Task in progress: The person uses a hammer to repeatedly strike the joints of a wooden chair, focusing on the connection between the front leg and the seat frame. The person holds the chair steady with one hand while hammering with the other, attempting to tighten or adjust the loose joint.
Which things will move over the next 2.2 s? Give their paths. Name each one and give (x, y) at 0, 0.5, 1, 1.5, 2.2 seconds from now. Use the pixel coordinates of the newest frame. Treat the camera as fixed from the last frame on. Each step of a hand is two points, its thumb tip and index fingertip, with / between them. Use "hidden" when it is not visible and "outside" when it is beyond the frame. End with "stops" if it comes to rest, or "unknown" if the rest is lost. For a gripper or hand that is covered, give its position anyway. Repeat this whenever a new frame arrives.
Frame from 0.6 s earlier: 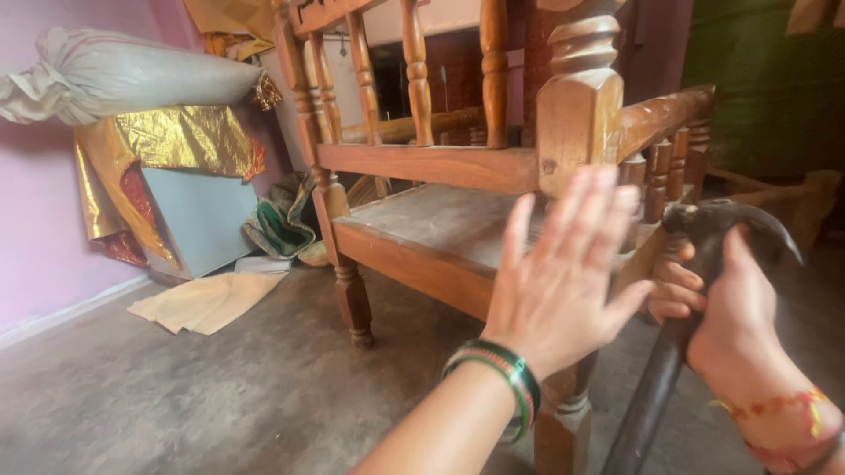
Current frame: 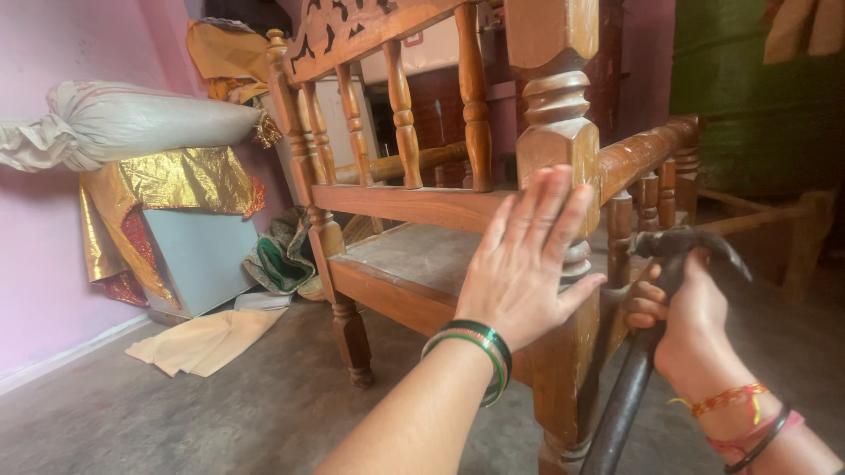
claw hammer with dark handle: (644, 343) (623, 340) (642, 335) (645, 324) (665, 304)
left hand: (602, 279)/(579, 182) (577, 288)/(515, 184) (584, 287)/(513, 171) (583, 278)/(513, 168) (589, 283)/(516, 173)
right hand: (698, 244)/(656, 272) (670, 214)/(621, 254) (693, 206)/(640, 250) (698, 186)/(646, 231) (685, 165)/(649, 219)

